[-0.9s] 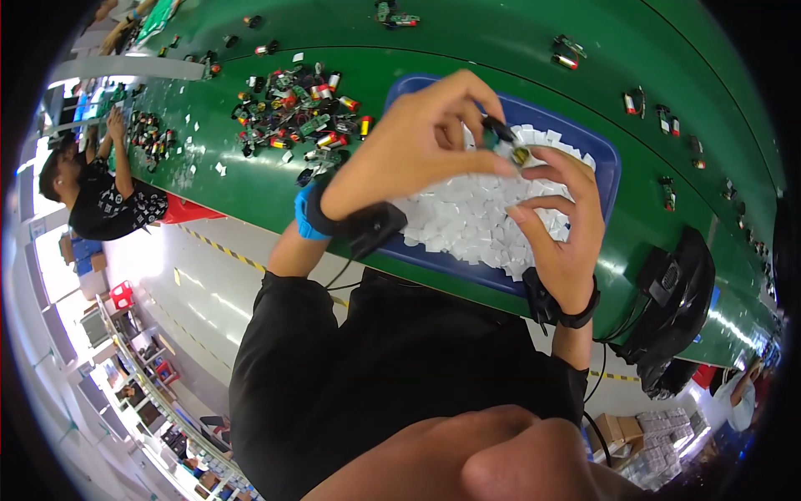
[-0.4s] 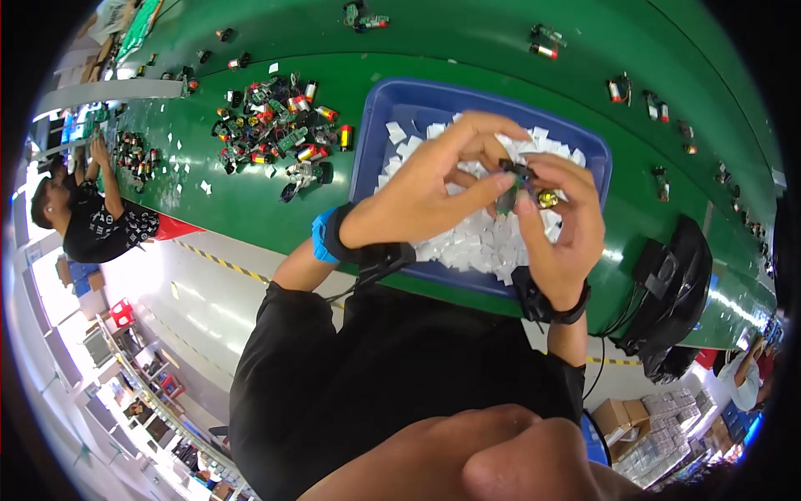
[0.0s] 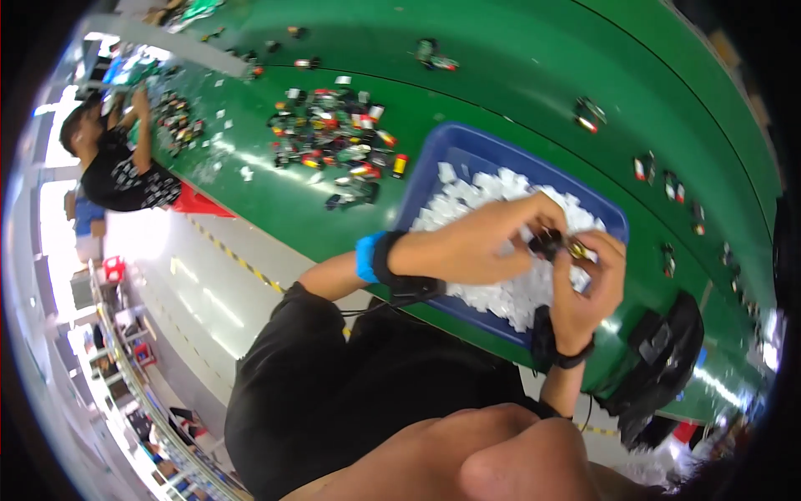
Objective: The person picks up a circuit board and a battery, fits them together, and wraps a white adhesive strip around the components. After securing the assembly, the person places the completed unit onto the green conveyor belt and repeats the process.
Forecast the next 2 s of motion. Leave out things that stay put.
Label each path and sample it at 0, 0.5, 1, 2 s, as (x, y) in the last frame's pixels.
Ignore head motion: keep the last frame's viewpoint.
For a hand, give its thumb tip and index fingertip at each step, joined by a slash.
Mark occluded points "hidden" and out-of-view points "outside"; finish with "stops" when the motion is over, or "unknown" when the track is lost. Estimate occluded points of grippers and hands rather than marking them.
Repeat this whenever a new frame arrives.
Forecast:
left hand: (526, 250)/(560, 223) (545, 255)/(546, 237) (558, 256)/(555, 242) (537, 258)/(549, 246)
right hand: (558, 253)/(583, 235) (561, 252)/(576, 239) (564, 265)/(586, 246) (548, 266)/(567, 249)

